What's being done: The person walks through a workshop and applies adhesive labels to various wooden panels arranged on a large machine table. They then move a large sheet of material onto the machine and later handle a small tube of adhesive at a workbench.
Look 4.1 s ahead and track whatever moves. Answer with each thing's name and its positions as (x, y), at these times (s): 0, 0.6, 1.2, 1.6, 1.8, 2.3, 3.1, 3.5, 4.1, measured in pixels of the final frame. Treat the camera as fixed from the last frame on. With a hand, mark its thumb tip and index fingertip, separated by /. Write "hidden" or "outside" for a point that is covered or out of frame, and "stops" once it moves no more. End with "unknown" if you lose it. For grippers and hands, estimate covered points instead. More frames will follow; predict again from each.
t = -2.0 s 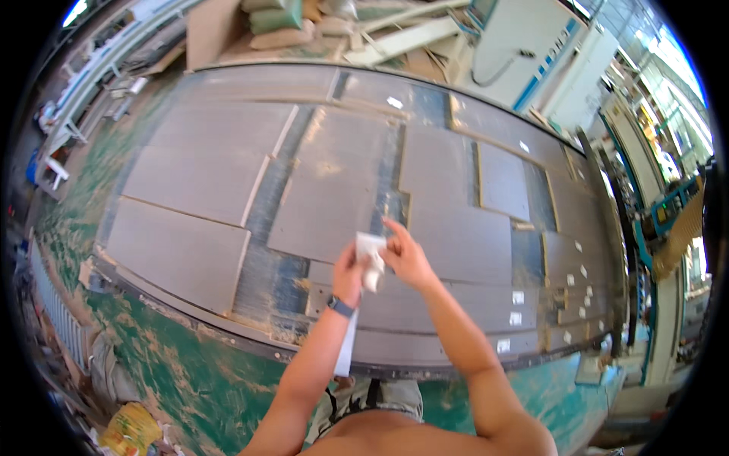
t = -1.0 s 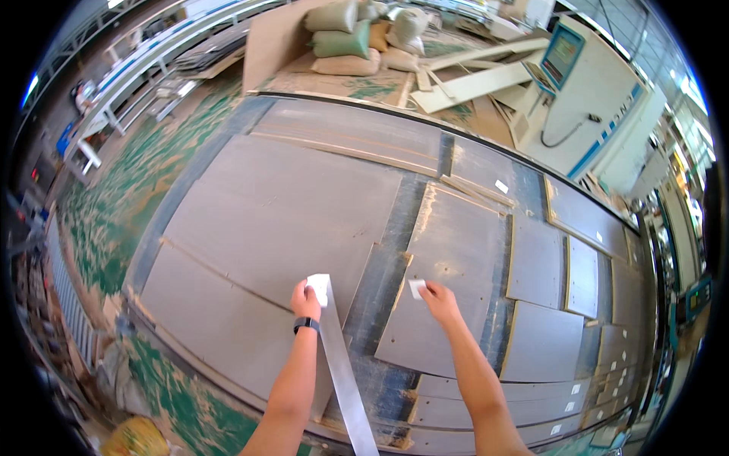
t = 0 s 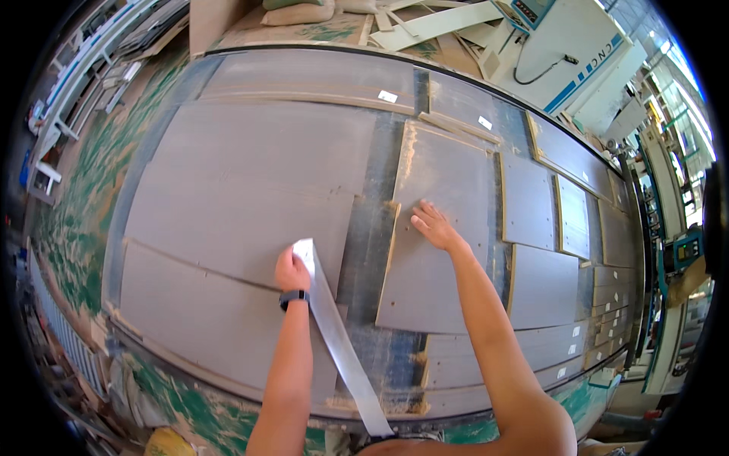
roll of white labels with backing strip: (303, 256) (369, 321) (289, 339) (294, 348) (295, 347) (273, 352) (267, 370) (315, 351) (415, 374)
white adhesive label: hidden hidden (300, 213) (331, 131) (306, 153) stops
left hand: (294, 253)/(293, 247) (360, 316)/(361, 308) (278, 341)/(277, 331) (282, 347)/(284, 343) (283, 346)/(284, 342) (263, 345)/(260, 337) (257, 364)/(258, 358) (308, 347)/(307, 337) (404, 361)/(401, 349)
right hand: (418, 217)/(422, 207) (382, 291)/(382, 268) (307, 211)/(308, 215) (326, 138)/(334, 137) (287, 194)/(299, 169) (267, 324)/(262, 301) (284, 252)/(291, 238) (322, 325)/(320, 306) (428, 359)/(424, 347)

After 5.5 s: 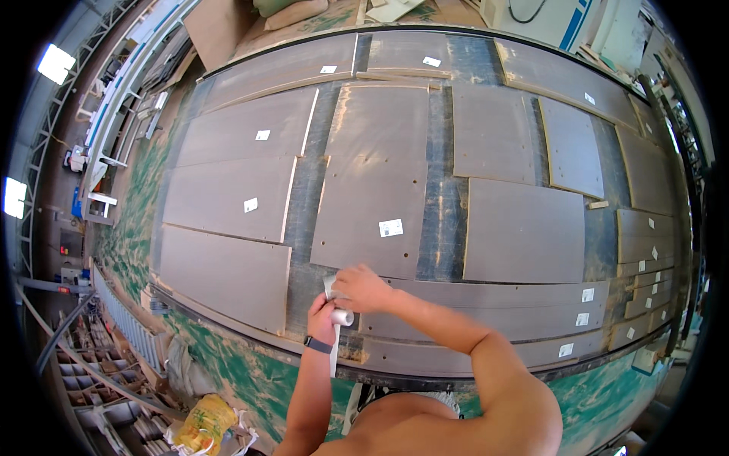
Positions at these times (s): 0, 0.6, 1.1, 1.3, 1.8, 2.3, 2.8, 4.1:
roll of white labels with backing strip: (339, 308) (323, 289) (342, 288) (359, 309) (426, 291) (428, 284) (442, 279) (442, 273)
white adhesive label: hidden hidden hidden hidden (535, 216) (479, 155) (531, 226) (530, 229)
left hand: (335, 300)/(336, 294) (316, 285)/(317, 274) (343, 285)/(346, 276) (355, 305)/(357, 298) (421, 290)/(419, 275) (423, 283)/(422, 271) (439, 279)/(435, 267) (436, 270)/(431, 258)
right hand: (339, 294)/(340, 286) (400, 126)/(408, 113) (349, 278)/(345, 255) (366, 290)/(366, 275) (538, 221)/(528, 215) (483, 155)/(476, 158) (515, 241)/(519, 233) (478, 201)/(481, 195)

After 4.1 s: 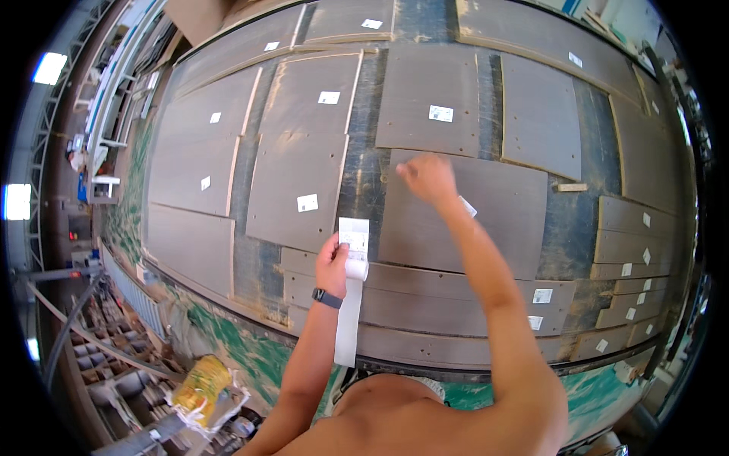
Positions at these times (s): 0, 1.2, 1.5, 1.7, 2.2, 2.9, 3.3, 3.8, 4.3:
roll of white labels with backing strip: (354, 251) (230, 337) (227, 332) (227, 334) (209, 318) (292, 325) (351, 312) (362, 312) (371, 314)
white adhesive label: hidden (207, 226) (212, 258) stops
white adhesive label: hidden hidden hidden hidden hidden hidden (476, 183) (483, 226) (500, 223)
left hand: (346, 247)/(344, 234) (227, 340)/(226, 333) (223, 333)/(223, 328) (224, 335)/(223, 329) (207, 320)/(205, 313) (289, 313)/(291, 302) (343, 309)/(347, 299) (357, 306)/(360, 299) (365, 309)/(368, 302)
right hand: (403, 174)/(412, 167) (218, 227)/(222, 221) (233, 287)/(224, 266) (214, 224)/(223, 210) (220, 205)/(230, 188) (292, 317)/(287, 308) (479, 185)/(474, 182) (488, 229)/(479, 222) (463, 249)/(467, 232)

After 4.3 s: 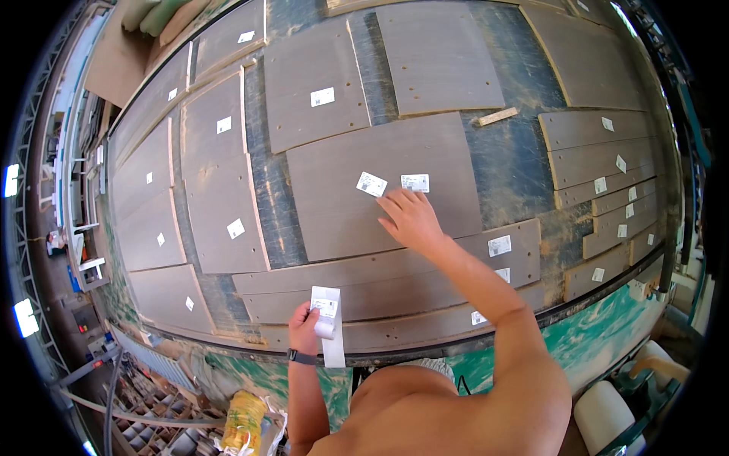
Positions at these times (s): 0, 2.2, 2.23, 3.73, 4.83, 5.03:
roll of white labels with backing strip: (325, 313) (383, 394) (387, 394) (510, 259) (427, 360) (446, 362)
left hand: (317, 310)/(319, 302) (377, 390)/(377, 378) (380, 389)/(380, 379) (505, 263)/(504, 259) (429, 358)/(422, 355) (448, 359)/(439, 352)
right hand: (388, 224)/(385, 206) (399, 407)/(383, 379) (403, 406)/(387, 378) (575, 92)/(577, 82) (541, 396)/(546, 386) (581, 413)/(593, 409)

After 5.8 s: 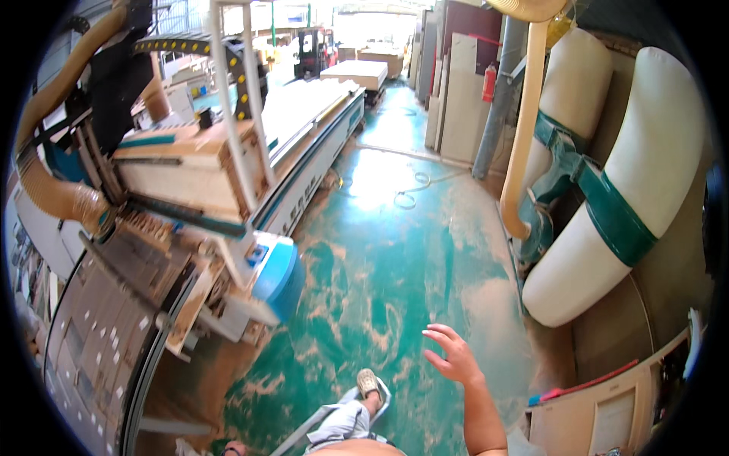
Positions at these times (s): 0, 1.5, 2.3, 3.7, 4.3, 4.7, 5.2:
yellow air blow gun with hose: hidden (347, 163) (375, 172) (323, 86) (344, 91) (351, 93) (327, 106)
left hand: (249, 446)/(250, 449) (348, 187)/(349, 190) (381, 185)/(380, 189) (323, 103)/(317, 103) (322, 105)/(316, 105) (323, 108)/(319, 110) (338, 135)/(335, 135)
right hand: (431, 353)/(432, 334) (422, 178)/(424, 181) (415, 184)/(417, 188) (323, 85)/(324, 87) (343, 93)/(344, 94) (352, 96)/(352, 99) (327, 108)/(327, 110)

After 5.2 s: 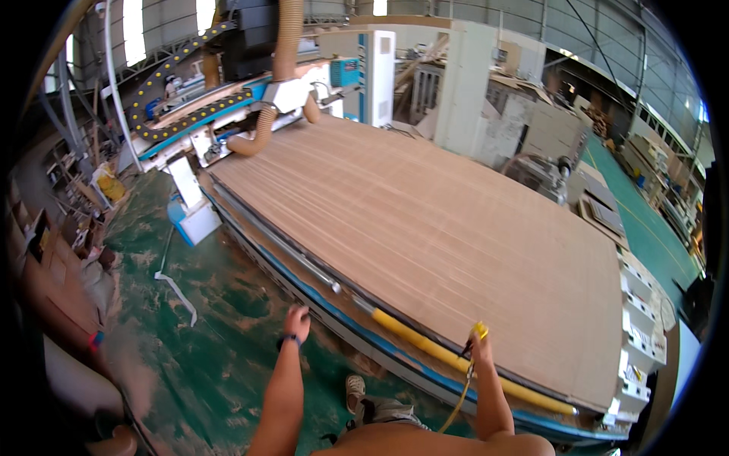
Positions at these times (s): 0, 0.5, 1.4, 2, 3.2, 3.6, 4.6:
yellow air blow gun with hose: (480, 332) (374, 227) (267, 178) (304, 283) hidden hidden hidden
left hand: (303, 320)/(301, 311) (237, 391)/(235, 390) (185, 263)/(185, 262) (232, 310)/(243, 313) (468, 432)/(465, 428) outside unknown
right hand: (473, 330)/(470, 334) (369, 227)/(367, 234) (269, 180)/(269, 186) (300, 278)/(307, 282) outside outside unknown

